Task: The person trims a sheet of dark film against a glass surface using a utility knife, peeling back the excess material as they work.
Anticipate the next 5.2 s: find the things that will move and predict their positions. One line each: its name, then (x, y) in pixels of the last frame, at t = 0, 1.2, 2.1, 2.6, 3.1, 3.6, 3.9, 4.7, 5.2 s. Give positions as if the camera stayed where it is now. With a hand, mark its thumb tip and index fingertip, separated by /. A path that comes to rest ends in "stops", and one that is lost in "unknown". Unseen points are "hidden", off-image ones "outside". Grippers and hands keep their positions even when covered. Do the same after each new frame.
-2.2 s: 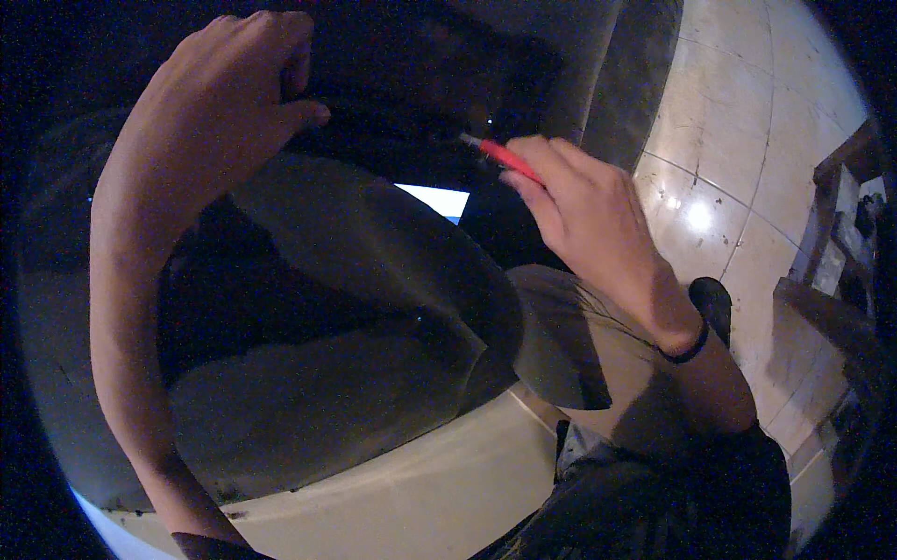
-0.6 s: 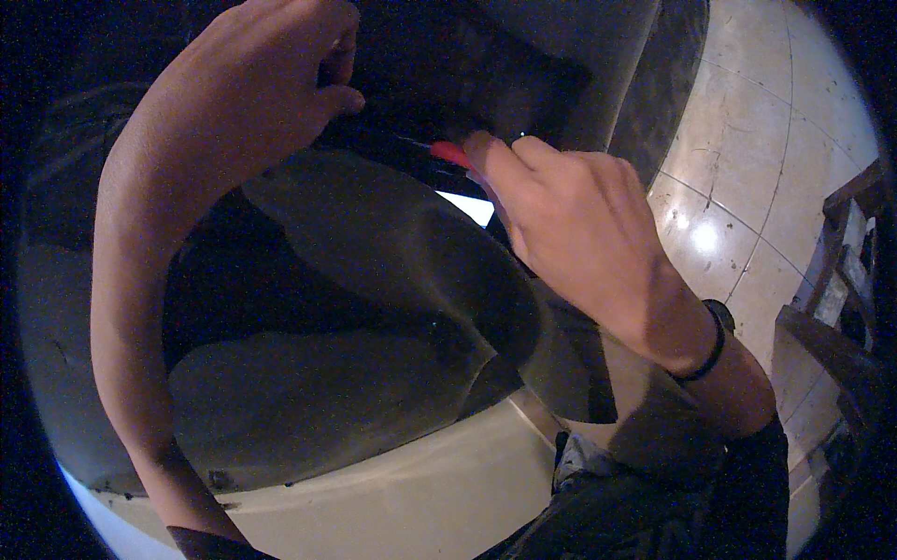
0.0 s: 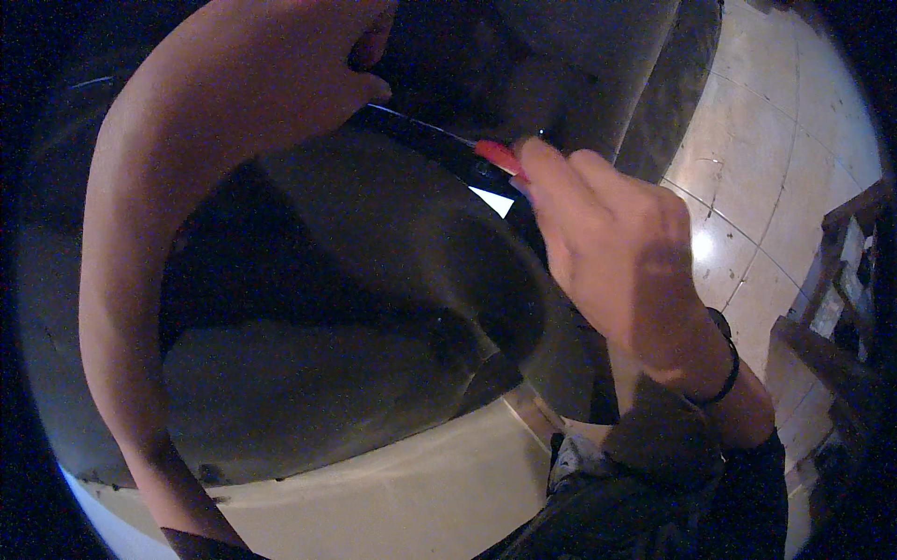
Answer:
red utility knife: (499, 157) (433, 144) (440, 144) (449, 143) (462, 146) (471, 150) (479, 152) (493, 161) (502, 162)
left hand: (375, 80)/(347, 53) (311, 79)/(294, 31) (311, 73)/(291, 31) (305, 79)/(289, 35) (308, 75)/(288, 33) (301, 76)/(285, 33) (302, 70)/(281, 33) stops
right hand: (559, 179)/(546, 137) (513, 179)/(464, 123) (512, 173)/(477, 122) (516, 173)/(483, 124) (507, 171)/(510, 156) (524, 178)/(518, 154) (536, 182)/(516, 146) (546, 191)/(529, 155) (547, 189)/(537, 161)

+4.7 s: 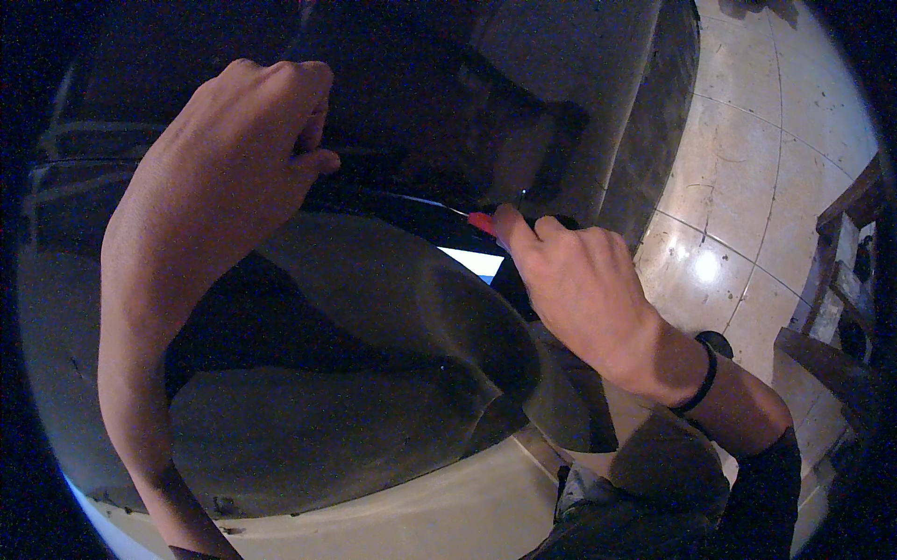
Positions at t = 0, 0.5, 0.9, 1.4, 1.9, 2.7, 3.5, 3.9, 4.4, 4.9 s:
red utility knife: (484, 223) (493, 222) (496, 226) (505, 229) (526, 234) (540, 234) (534, 214) (604, 224) (604, 228) (581, 224)
thin dark film strip: hidden hidden hidden hidden hidden hidden hidden (580, 203) (586, 205) (564, 180)
left hand: (312, 153)/(290, 120) (312, 149)/(294, 118) (311, 150)/(295, 115) (311, 152)/(297, 121) (311, 149)/(296, 120) (318, 159)/(303, 133) (317, 147)/(300, 119) (312, 149)/(298, 112) (311, 150)/(319, 104) (320, 156)/(317, 117)
right hand: (532, 247)/(515, 215) (533, 244)/(524, 218) (535, 244)/(529, 226) (552, 254)/(533, 218) (562, 256)/(558, 238) (574, 247)/(557, 224) (498, 225)/(516, 210) (557, 221)/(558, 226) (561, 220)/(559, 229) (552, 222)/(551, 232)

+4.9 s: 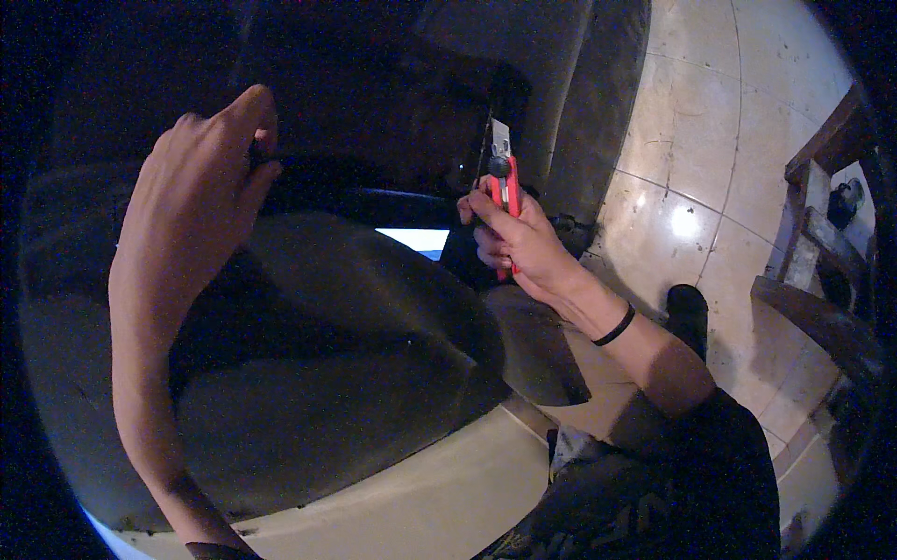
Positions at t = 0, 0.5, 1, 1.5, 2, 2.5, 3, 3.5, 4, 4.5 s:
red utility knife: (506, 189) (504, 180) (633, 179) (514, 204) (410, 185) (368, 191) (302, 203) (337, 189) (474, 200) (537, 187)
dark film sheet: (292, 364) (292, 364) (239, 374) (268, 368) (251, 349) (244, 353) (225, 352) (228, 330) (243, 337) (254, 337)
left hand: (261, 168)/(252, 139) (448, 152)/(422, 142) (388, 176)/(374, 176) (356, 264)/(354, 251) (360, 282)/(352, 257) (362, 300)/(356, 279) (351, 319)/(346, 294) (362, 306)/(351, 277) (368, 314)/(351, 268) (361, 295)/(347, 253)
right hand: (476, 191)/(479, 200) (469, 183)/(468, 183) (621, 179)/(636, 174) (519, 220)/(521, 201) (446, 204)/(426, 175) (406, 208)/(392, 181) (355, 221)/(330, 186) (393, 206)/(360, 172) (509, 216)/(492, 191) (536, 204)/(539, 185)

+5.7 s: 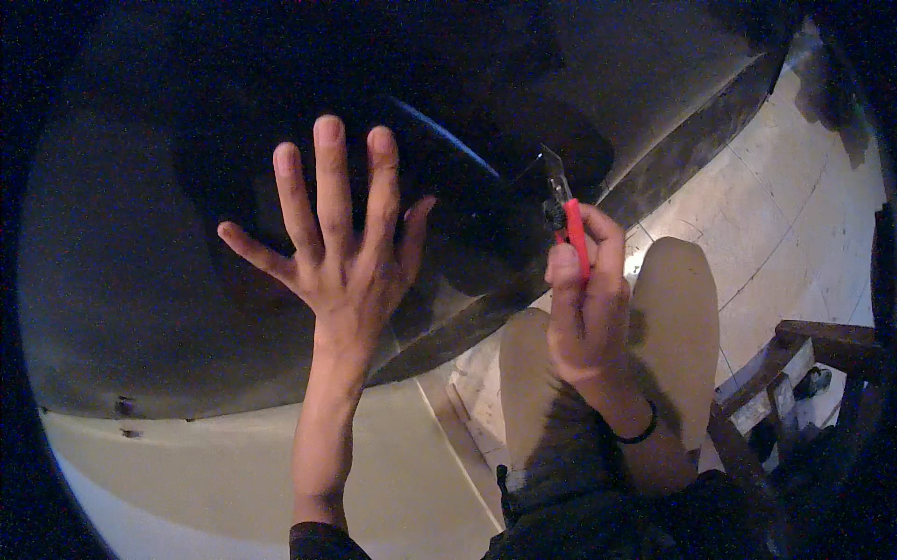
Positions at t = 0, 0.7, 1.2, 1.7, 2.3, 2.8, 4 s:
red utility knife: (572, 227) (536, 228) (490, 217) (477, 209) (471, 222) (475, 216) (470, 204)
dark film sheet: (245, 273) (248, 235) stops
left hand: (423, 191)/(381, 127) (456, 191)/(405, 146) (449, 200)/(397, 155) (439, 217)/(415, 183) (431, 215)/(415, 182) (427, 211)/(416, 179) (444, 204)/(419, 162)
right hand: (559, 242)/(569, 209) (551, 270)/(542, 203) (530, 272)/(509, 196) (525, 273)/(499, 187) (521, 283)/(498, 203) (522, 272)/(503, 194) (516, 284)/(502, 187)

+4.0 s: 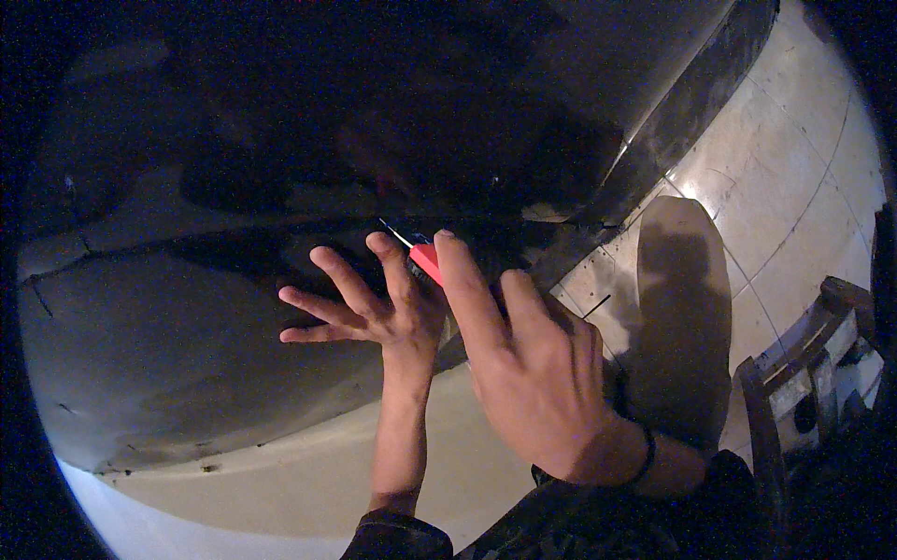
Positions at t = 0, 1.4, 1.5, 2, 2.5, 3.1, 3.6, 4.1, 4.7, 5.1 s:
red utility knife: (428, 262) (488, 265) (468, 260) (477, 263) (498, 255) (540, 254) (496, 257) (500, 254) (509, 251) (499, 249)
left hand: (423, 240)/(374, 224) (430, 243)/(422, 224) (433, 245)/(423, 227) (430, 245)/(419, 228) (432, 247)/(423, 227) (455, 239)/(457, 219) (451, 245)/(456, 225) (447, 245)/(454, 227) (455, 239)/(455, 222) (455, 236)/(452, 219)
right hand: (493, 326)/(453, 240) (537, 308)/(503, 250) (530, 309)/(491, 246) (534, 307)/(496, 252) (546, 302)/(515, 243) (570, 290)/(551, 243) (549, 300)/(515, 243) (548, 305)/(518, 241) (556, 295)/(526, 237) (551, 291)/(522, 237)

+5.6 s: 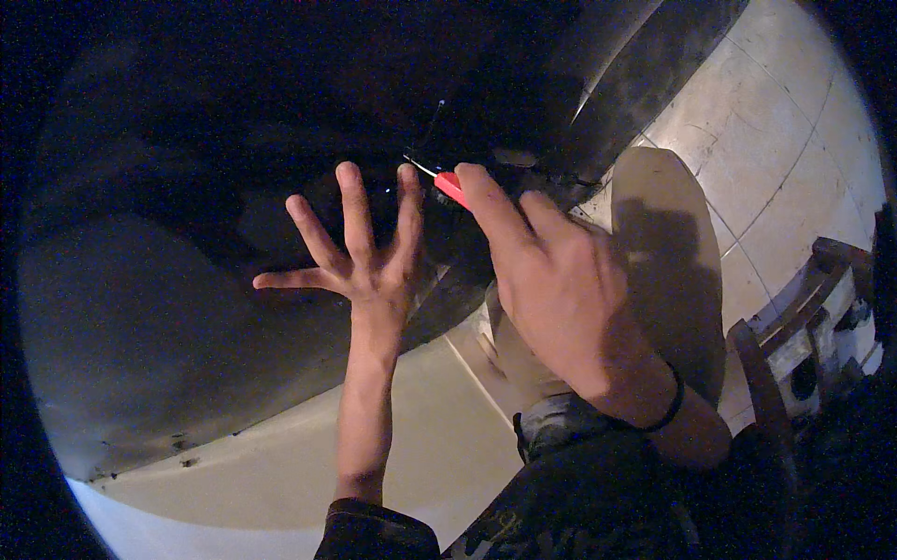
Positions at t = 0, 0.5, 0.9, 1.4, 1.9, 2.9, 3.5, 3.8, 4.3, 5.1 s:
red utility knife: (453, 189) (514, 208) (642, 196) (477, 150) (559, 114) (486, 173) (490, 174) (498, 174) (499, 162) (463, 171)
left hand: (405, 191)/(406, 169) (405, 191)/(411, 168) (421, 182)/(368, 160) (442, 355)/(396, 397) (458, 381)/(412, 411) (461, 377)/(413, 406) (465, 378)/(419, 411) (471, 384)/(425, 415) stops
right hand: (512, 234)/(475, 172) (522, 229)/(510, 183) (581, 194)/(587, 185) (438, 149)/(453, 127) (486, 113)/(490, 124) (425, 219)/(482, 157) (444, 186)/(467, 149) (451, 184)/(459, 159) (455, 175)/(463, 147) (460, 183)/(460, 144)

